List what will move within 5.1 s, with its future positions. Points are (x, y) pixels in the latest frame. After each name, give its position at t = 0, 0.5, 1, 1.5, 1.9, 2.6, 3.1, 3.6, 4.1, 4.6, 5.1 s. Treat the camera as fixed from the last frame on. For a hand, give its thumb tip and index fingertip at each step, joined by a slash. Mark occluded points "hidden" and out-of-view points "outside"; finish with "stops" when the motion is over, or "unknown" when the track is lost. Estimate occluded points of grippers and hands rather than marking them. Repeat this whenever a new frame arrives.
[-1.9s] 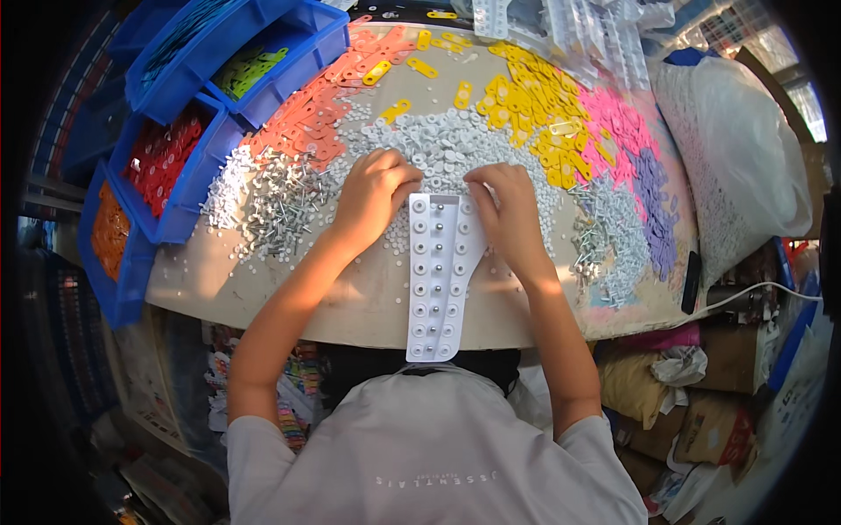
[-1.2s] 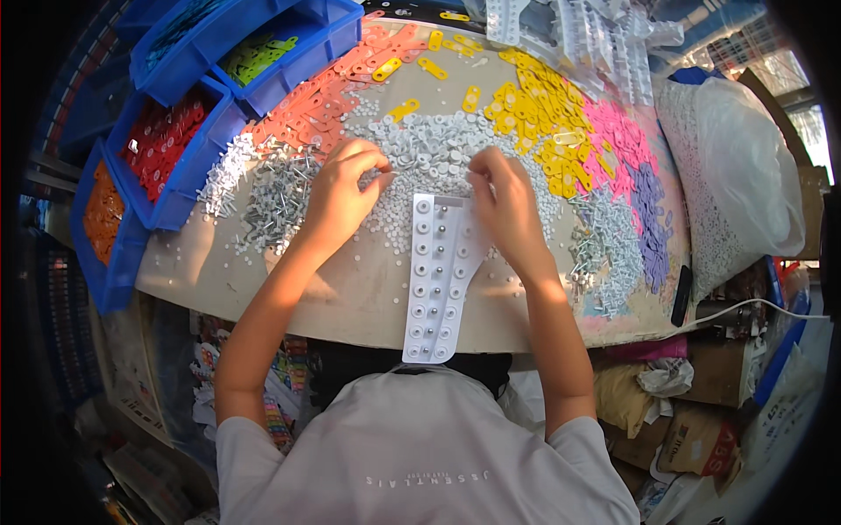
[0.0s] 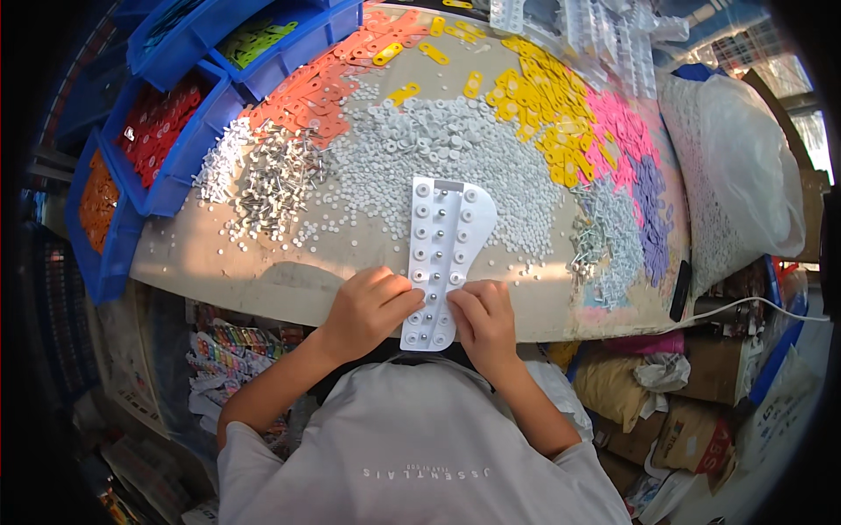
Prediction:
left hand: (419, 305)/(415, 297) (383, 170)/(383, 157) (393, 148)/(389, 143) (414, 310)/(419, 299) (417, 321)/(417, 314) (421, 321)/(415, 309) (382, 134)/(382, 124) (381, 136)/(379, 129) (367, 228)/(370, 218) (405, 336)/(408, 328) (415, 338)/(414, 329)
right hand: (452, 305)/(454, 297) (467, 275)/(469, 267) (441, 158)/(440, 152) (460, 222)/(466, 216) (454, 324)/(455, 318) (449, 319)/(453, 312) (479, 277)/(482, 266) (457, 145)/(456, 138) (431, 148)/(433, 139) (463, 314)/(462, 308) (447, 336)/(451, 330)

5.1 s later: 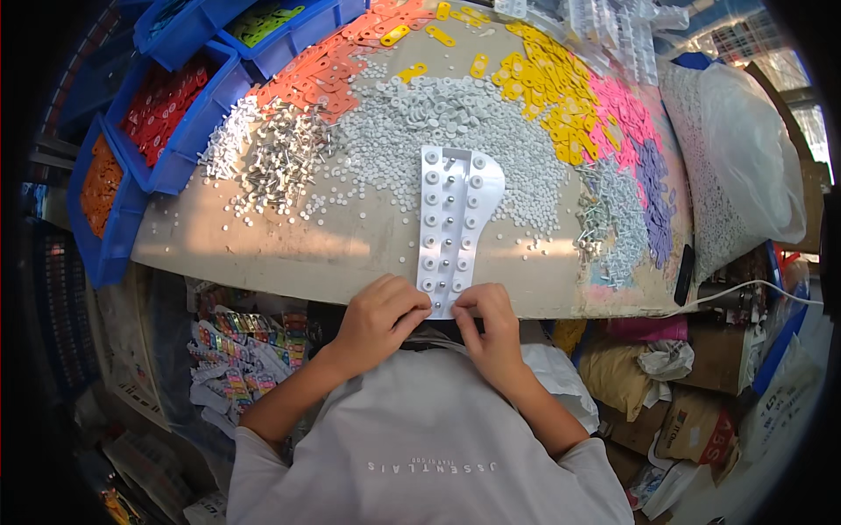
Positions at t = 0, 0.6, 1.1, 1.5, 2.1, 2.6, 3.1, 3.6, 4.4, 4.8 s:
orange xylophone key: hidden hidden hidden hidden (104, 187) (101, 183) (88, 200) (310, 207) (358, 197) (355, 165)
red xylophone key: hidden hidden hidden hidden hidden (189, 82) (334, 132) (467, 189) (461, 188) (434, 181)
left hand: (423, 314)/(423, 303) (420, 298)/(426, 287) (144, 188)/(129, 173) (134, 222)/(130, 226) (113, 197)/(115, 199) (99, 194)/(100, 189) (82, 205)/(83, 195) (295, 219)/(294, 211) (350, 197)/(355, 199) (353, 161)/(351, 174)
right hand: (456, 311)/(460, 305) (456, 307)/(460, 297) (470, 254)/(466, 248) (235, 128)/(234, 111) (213, 129)/(221, 107) (187, 89)/(198, 82) (332, 141)/(354, 138) (489, 191)/(489, 190) (473, 188)/(480, 186) (442, 177)/(446, 172)

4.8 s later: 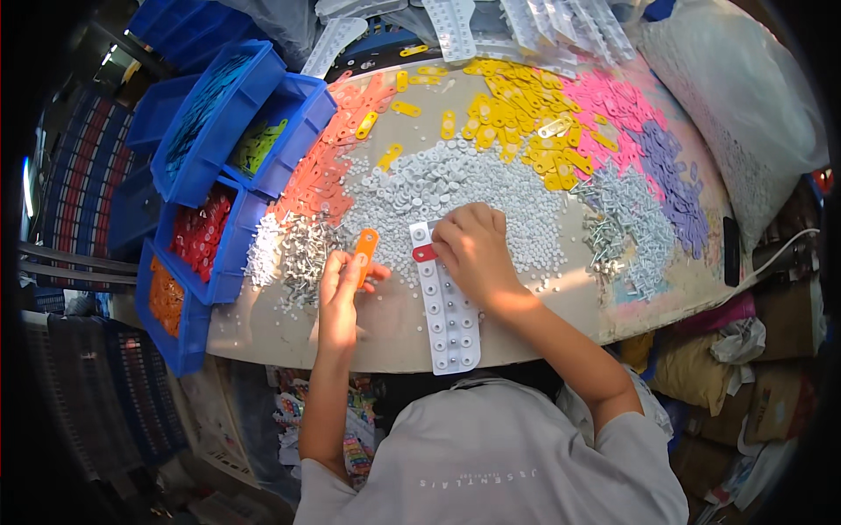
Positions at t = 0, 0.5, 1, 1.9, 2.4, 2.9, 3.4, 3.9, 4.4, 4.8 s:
orange xylophone key: (363, 257) (414, 223) (442, 226) stops
green xylophone key: hidden hidden hidden hidden hidden hidden hidden hidden (261, 121) (386, 174)
left hand: (356, 258)/(360, 267) (403, 227)/(404, 228) (434, 230)/(430, 225) (385, 201)/(375, 187) (207, 158)/(206, 157) (215, 163)/(220, 161) (193, 132)/(201, 132) (200, 147)/(198, 134) (191, 139)/(192, 133) (194, 142)/(193, 135)
right hand: (439, 247)/(440, 242) (445, 245)/(454, 217) (447, 247)/(466, 202) (454, 245)/(471, 196) (312, 180)/(310, 160) (309, 122)/(311, 112) (302, 131)/(303, 124) (290, 154)/(297, 145) (269, 116)/(275, 113) (385, 184)/(405, 172)

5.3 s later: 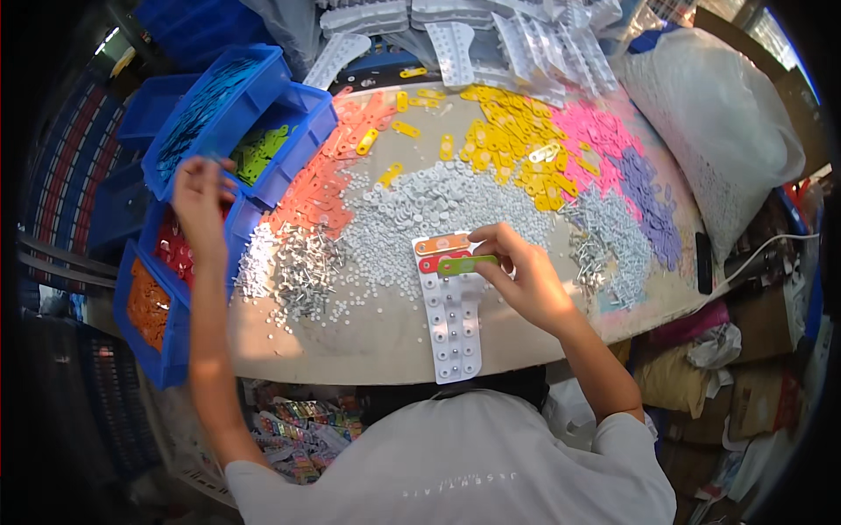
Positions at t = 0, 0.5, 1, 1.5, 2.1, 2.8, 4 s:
blue xylophone key: (206, 152) (399, 288) (415, 282) (444, 280) stops
green xylophone key: (468, 264) (464, 292) (445, 300) stops
left hand: (209, 165)/(210, 163) (386, 296)/(381, 297) (401, 287)/(397, 284) (432, 281)/(427, 278) (433, 278)/(423, 269) (298, 203)/(296, 196) (366, 312)/(369, 311)
right hand: (481, 265)/(479, 245) (474, 292)/(477, 285) (452, 299)/(456, 284) (450, 299)/(469, 261) (452, 300)/(472, 260) (476, 271)/(479, 251) (485, 249)/(486, 243)

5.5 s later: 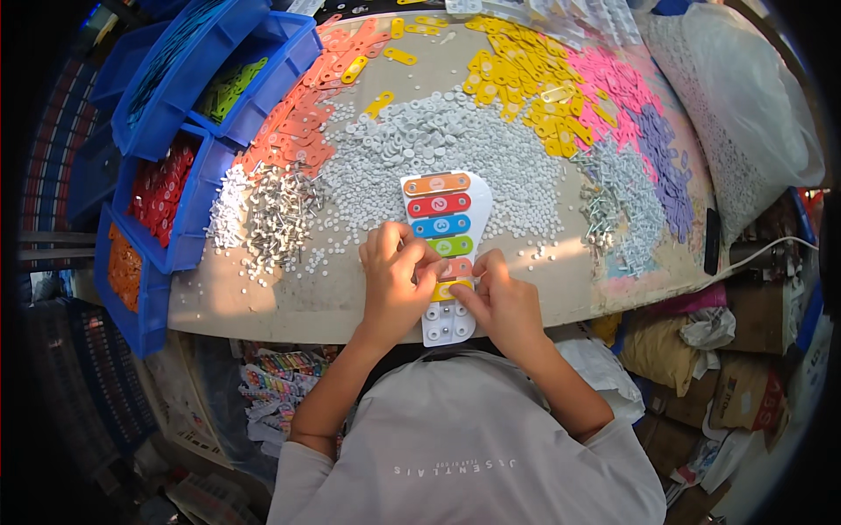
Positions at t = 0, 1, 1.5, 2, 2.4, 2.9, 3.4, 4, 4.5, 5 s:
pink xylophone key: hidden hidden hidden (589, 117) (579, 168) (455, 338) (443, 316) stops
left hand: (439, 267)/(428, 264) (369, 270)/(367, 266) (374, 272)/(372, 268) (372, 269)/(370, 266) (373, 272)/(373, 267) (449, 342)/(441, 337) (429, 311)/(403, 280) (419, 310)/(399, 285) (374, 288)/(376, 281) (381, 291)/(381, 287)
right hand: (453, 288)/(480, 274) (569, 84)/(565, 79) (599, 107)/(602, 107) (587, 119)/(595, 120) (584, 172)/(582, 170) (463, 342)/(470, 328) (457, 313)/(468, 308) (489, 296)/(498, 295) (680, 237)/(685, 235) (688, 231)/(689, 237)

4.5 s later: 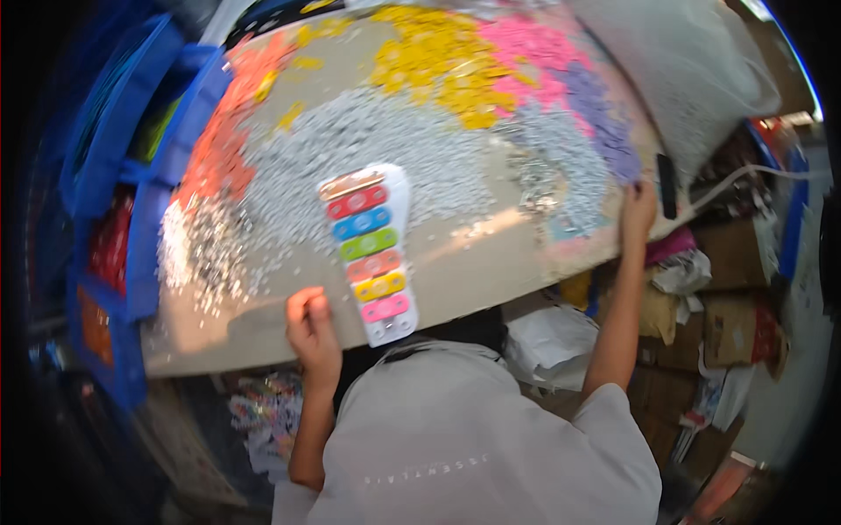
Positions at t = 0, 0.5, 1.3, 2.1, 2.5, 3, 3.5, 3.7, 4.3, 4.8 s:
purple xylophone key: hidden (636, 174) (389, 333) stops
left hand: (317, 299)/(318, 291) (324, 300)/(324, 296) (369, 331)/(355, 328) (364, 327)/(342, 322) (169, 276)/(160, 260) (175, 269)/(166, 255) (177, 278)/(173, 271) (177, 275)/(174, 274) (176, 260)/(175, 263) (303, 212)/(312, 205)
right hand: (630, 186)/(636, 183) (637, 178)/(640, 184) (413, 322)/(419, 318) (434, 291)/(450, 296) (439, 278)/(451, 289) (453, 277)/(461, 284) (570, 235)/(570, 225) (569, 229)/(569, 221) (411, 185)/(415, 182) (383, 169)/(384, 173)

